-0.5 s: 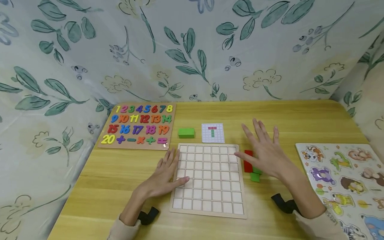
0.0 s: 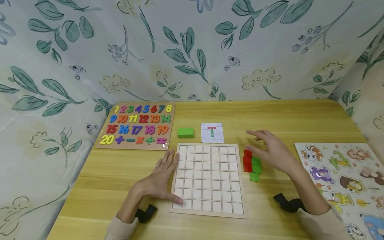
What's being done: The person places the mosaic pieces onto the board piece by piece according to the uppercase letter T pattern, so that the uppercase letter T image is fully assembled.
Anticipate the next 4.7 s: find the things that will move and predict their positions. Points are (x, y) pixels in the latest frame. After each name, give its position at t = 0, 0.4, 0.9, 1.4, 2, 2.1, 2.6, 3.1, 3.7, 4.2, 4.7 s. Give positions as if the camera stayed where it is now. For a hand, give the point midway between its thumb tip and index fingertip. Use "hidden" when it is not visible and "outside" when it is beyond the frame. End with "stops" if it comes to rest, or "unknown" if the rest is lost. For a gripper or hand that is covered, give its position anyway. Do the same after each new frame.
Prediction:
red square mosaic tile: (248, 153) (248, 153) (247, 153) (246, 151) (245, 150) (244, 149) (245, 146) (222, 154) (218, 157) stops
right hand: (250, 140) (251, 148) (251, 153) (252, 151) (251, 152) (250, 151) (250, 148) (228, 156) (222, 158) (221, 159) (219, 159)

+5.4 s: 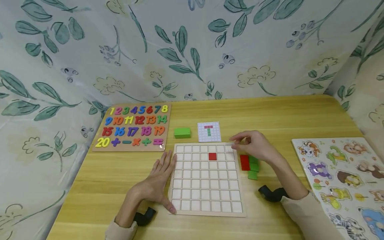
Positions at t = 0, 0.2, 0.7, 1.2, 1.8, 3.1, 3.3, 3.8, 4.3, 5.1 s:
red square mosaic tile: (244, 159) (244, 159) (243, 156) (242, 153) (242, 150) (211, 154) (208, 155) (204, 156) stops
right hand: (235, 145) (243, 149) (246, 155) (245, 151) (247, 151) (214, 156) (211, 156) (207, 158) stops

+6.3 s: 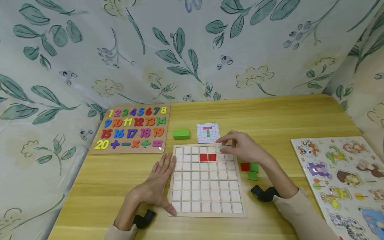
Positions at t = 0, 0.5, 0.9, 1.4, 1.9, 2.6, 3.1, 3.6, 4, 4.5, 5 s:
red square mosaic tile: (245, 167) (245, 167) (245, 167) (242, 158) (240, 152) (243, 145) (217, 150) (196, 157) stops
right hand: (222, 149) (244, 160) (245, 166) (244, 158) (243, 154) (247, 147) (220, 151) (198, 159) (197, 159) stops

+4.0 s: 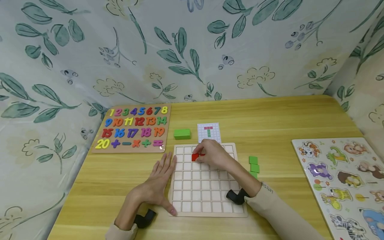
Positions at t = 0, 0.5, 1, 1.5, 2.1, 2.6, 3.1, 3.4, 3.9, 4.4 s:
green square mosaic tile: (253, 160) (253, 160) (253, 160) (253, 160) (253, 160) (254, 160) (254, 161) (254, 160) (252, 160) (246, 154)
right hand: (197, 159) (197, 159) (196, 160) (217, 150) (252, 151) (254, 158) (256, 161) (255, 160) (253, 156) (249, 154)

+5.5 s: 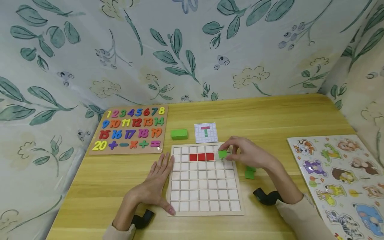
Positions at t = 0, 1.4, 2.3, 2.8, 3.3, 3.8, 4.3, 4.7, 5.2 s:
green square mosaic tile: (223, 154) (201, 165) stops
green square mosaic tile: (251, 168) (251, 168) (251, 168) (251, 168) (251, 168) (252, 166) (252, 167) (250, 165) (242, 149)
right hand: (226, 156) (204, 168) (204, 167) (205, 166) (242, 153) (255, 168) (255, 169) (255, 166) (246, 151)

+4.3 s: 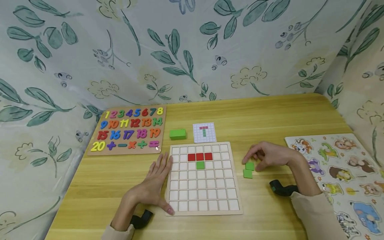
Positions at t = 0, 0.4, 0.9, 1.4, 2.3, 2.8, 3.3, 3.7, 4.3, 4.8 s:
green square mosaic tile: (250, 166) (248, 164) (240, 148) (213, 158) (200, 174) stops
right hand: (253, 168) (253, 165) (244, 150) (217, 160) (203, 177) (203, 176) (204, 176) (204, 176) (204, 177) (228, 161)

